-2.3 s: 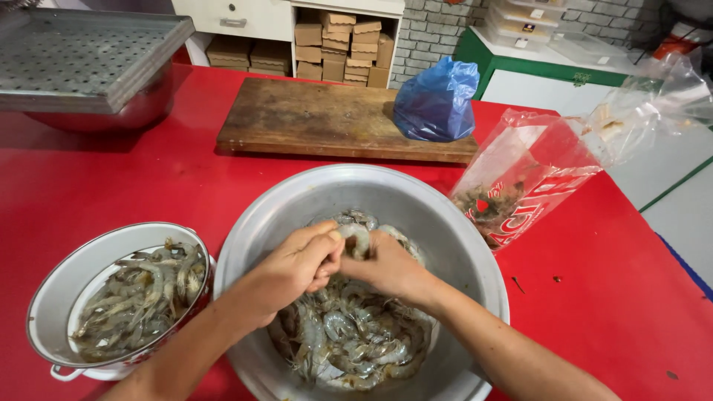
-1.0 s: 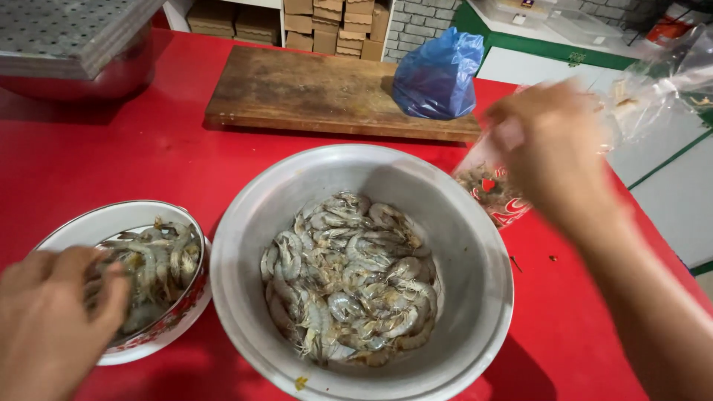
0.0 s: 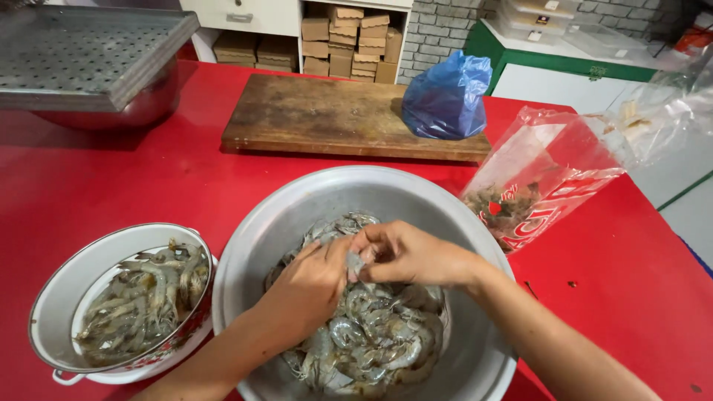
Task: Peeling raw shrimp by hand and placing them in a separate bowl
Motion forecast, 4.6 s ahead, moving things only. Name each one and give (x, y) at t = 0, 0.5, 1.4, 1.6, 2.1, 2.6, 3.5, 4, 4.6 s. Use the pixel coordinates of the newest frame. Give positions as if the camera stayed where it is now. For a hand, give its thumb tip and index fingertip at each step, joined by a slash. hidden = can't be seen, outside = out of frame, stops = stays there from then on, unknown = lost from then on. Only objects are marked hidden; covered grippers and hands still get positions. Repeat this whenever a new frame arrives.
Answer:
raw grey shrimp: (354, 263) (354, 263) (344, 238) (344, 235) (343, 232) (352, 247) (345, 238) (345, 231) (344, 251)
left hand: (336, 273)/(352, 248) (348, 281)/(346, 265) (332, 244)/(342, 249) (331, 240)/(342, 245) (329, 237)/(346, 244) (341, 259)/(342, 260) (338, 242)/(351, 248) (332, 237)/(351, 246) (338, 258)/(353, 259)
right hand: (358, 277)/(349, 263) (363, 273)/(361, 258) (356, 243)/(359, 231) (361, 245)/(364, 232) (365, 242)/(366, 229) (364, 253)/(365, 249) (365, 248)/(365, 243) (367, 240)/(368, 235) (371, 231)/(365, 224)

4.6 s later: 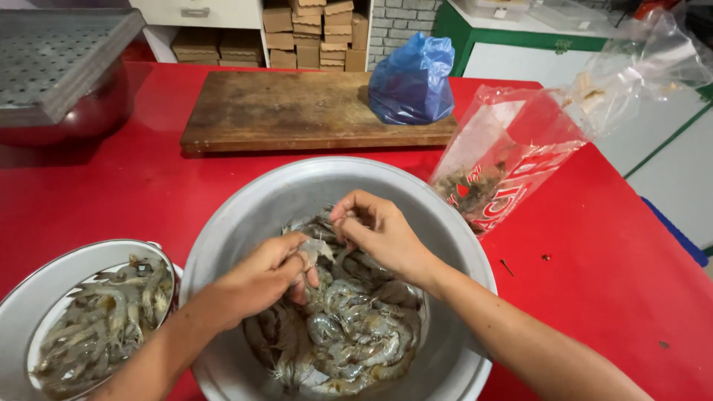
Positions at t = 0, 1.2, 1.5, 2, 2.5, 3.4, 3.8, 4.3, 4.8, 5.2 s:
raw grey shrimp: (313, 251) (317, 256) (317, 259) (318, 238) (327, 240) (313, 234) (301, 248) (306, 246) (319, 253) (309, 253)
left hand: (308, 258)/(324, 258) (305, 261)/(302, 279) (307, 264)/(307, 279) (307, 240)/(316, 257) (318, 246)/(322, 265) (300, 244)/(305, 267) (289, 243)/(301, 259) (297, 246)/(300, 267) (313, 265)/(304, 285) (304, 250)/(300, 270)
right hand: (339, 227)/(332, 221) (331, 247)/(327, 245) (333, 257)/(327, 249) (328, 234)/(322, 233) (321, 248)/(318, 237) (346, 234)/(336, 224) (349, 215)/(341, 212) (322, 247)/(322, 240) (330, 240)/(334, 245) (338, 233)/(334, 225)

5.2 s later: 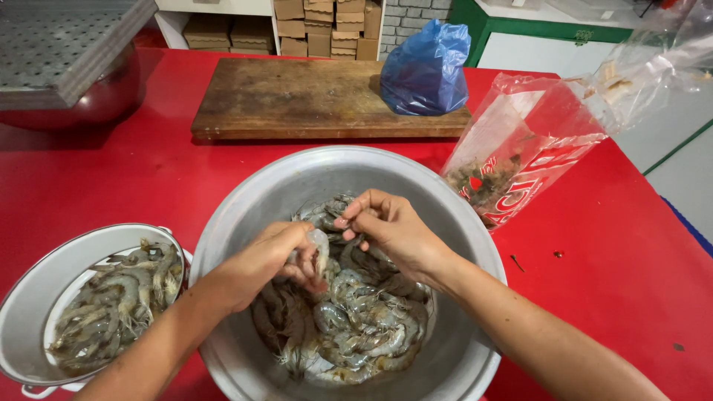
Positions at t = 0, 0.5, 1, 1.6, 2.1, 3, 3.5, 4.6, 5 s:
raw grey shrimp: (319, 243) (324, 254) (328, 255) (330, 254) (341, 248) (341, 229) (324, 222) (129, 216) hidden
left hand: (314, 240)/(309, 260) (320, 245)/(320, 270) (316, 258)/(316, 278) (312, 257)/(333, 266) (324, 243)/(338, 261) (329, 241)/(330, 266) (301, 229)/(294, 247) (97, 207)/(116, 242) (104, 280)/(109, 285)
right hand: (348, 223)/(344, 216) (330, 250)/(328, 242) (329, 250)/(345, 257) (333, 250)/(340, 251) (343, 235)/(338, 243) (343, 234)/(340, 227) (359, 214)/(357, 210) (576, 59)/(563, 100) (562, 113)/(564, 103)

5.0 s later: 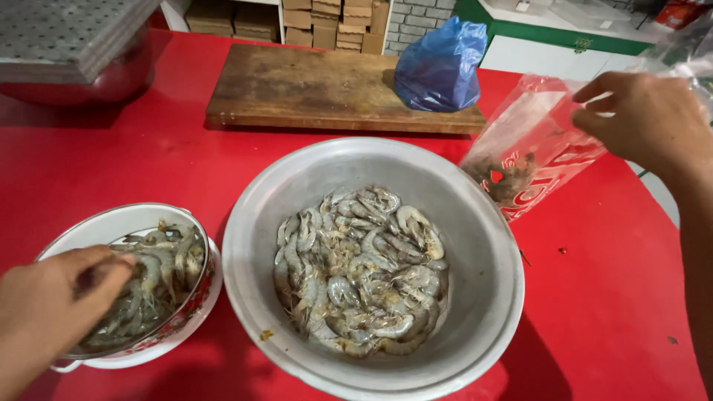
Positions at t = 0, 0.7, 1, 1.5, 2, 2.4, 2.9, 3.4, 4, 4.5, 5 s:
raw grey shrimp: hidden hidden hidden (376, 242) (347, 241) (339, 229) (346, 230) (345, 227) (355, 227) (343, 230) (340, 235)
left hand: (127, 259)/(129, 265) (272, 238)/(270, 243) (338, 250)/(333, 257) (344, 258)/(327, 275) (341, 230)/(352, 238) (334, 236)/(343, 224) (327, 236)/(350, 224) (333, 239)/(349, 222) (345, 238)/(359, 228) (361, 252)/(347, 226) (353, 245)/(349, 236)
right hand: (580, 114)/(580, 105) (411, 243)/(406, 242) (374, 230)/(369, 225) (382, 234)/(396, 232) (366, 246)/(377, 243) (350, 247)/(356, 220) (370, 225)/(359, 226) (356, 238)/(358, 236) (359, 234)/(372, 235) (364, 225)/(360, 225) (355, 239)/(359, 232)

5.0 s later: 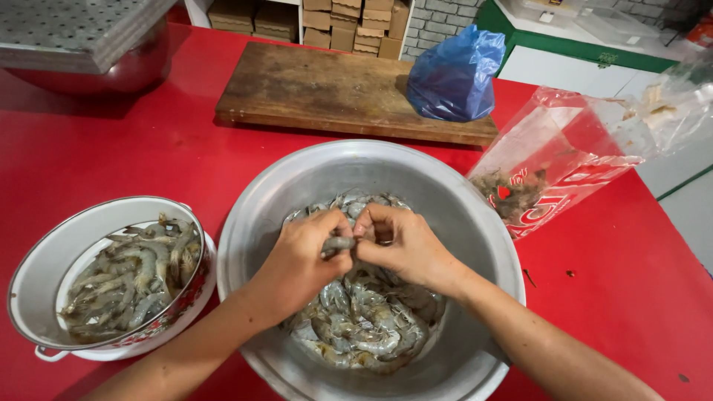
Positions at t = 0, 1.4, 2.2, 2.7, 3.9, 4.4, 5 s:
raw grey shrimp: (339, 243) (327, 230) (331, 231) (331, 233) (331, 231) (339, 228) (328, 232)
left hand: (351, 254)/(347, 244) (347, 244)/(346, 231) (352, 248)/(350, 233) (343, 247)/(347, 233) (319, 247)/(333, 228) (325, 241)/(342, 250) (327, 246)/(324, 259)
right hand: (353, 247)/(359, 241) (360, 241)/(366, 230) (355, 245)/(358, 235) (364, 218)/(358, 226) (435, 169)/(431, 161) (620, 100)/(593, 90) (345, 246)/(351, 238)

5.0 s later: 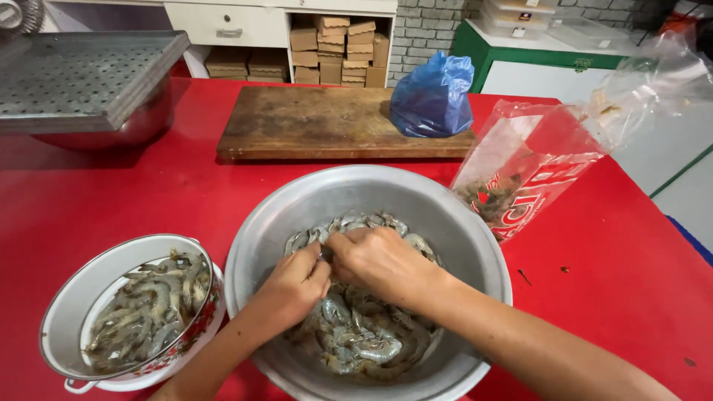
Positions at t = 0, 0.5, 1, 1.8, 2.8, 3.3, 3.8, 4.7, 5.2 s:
raw grey shrimp: (324, 253) (327, 257) (337, 265) (337, 265) (339, 252) (343, 243) (342, 249) (338, 244) (344, 241)
left hand: (324, 266)/(323, 278) (325, 272)/(317, 280) (325, 272)/(332, 284) (330, 269)/(330, 280) (327, 255)/(341, 265) (363, 274)/(332, 259) (330, 258)/(328, 260) (327, 245)/(334, 273) (340, 250)/(340, 264)
right hand: (342, 264)/(346, 256) (348, 260)/(347, 258) (348, 267)/(346, 263) (348, 264)/(341, 259) (343, 259)/(332, 236) (359, 246)/(359, 240) (351, 257)/(353, 251) (357, 248)/(363, 242) (356, 243)/(350, 240)

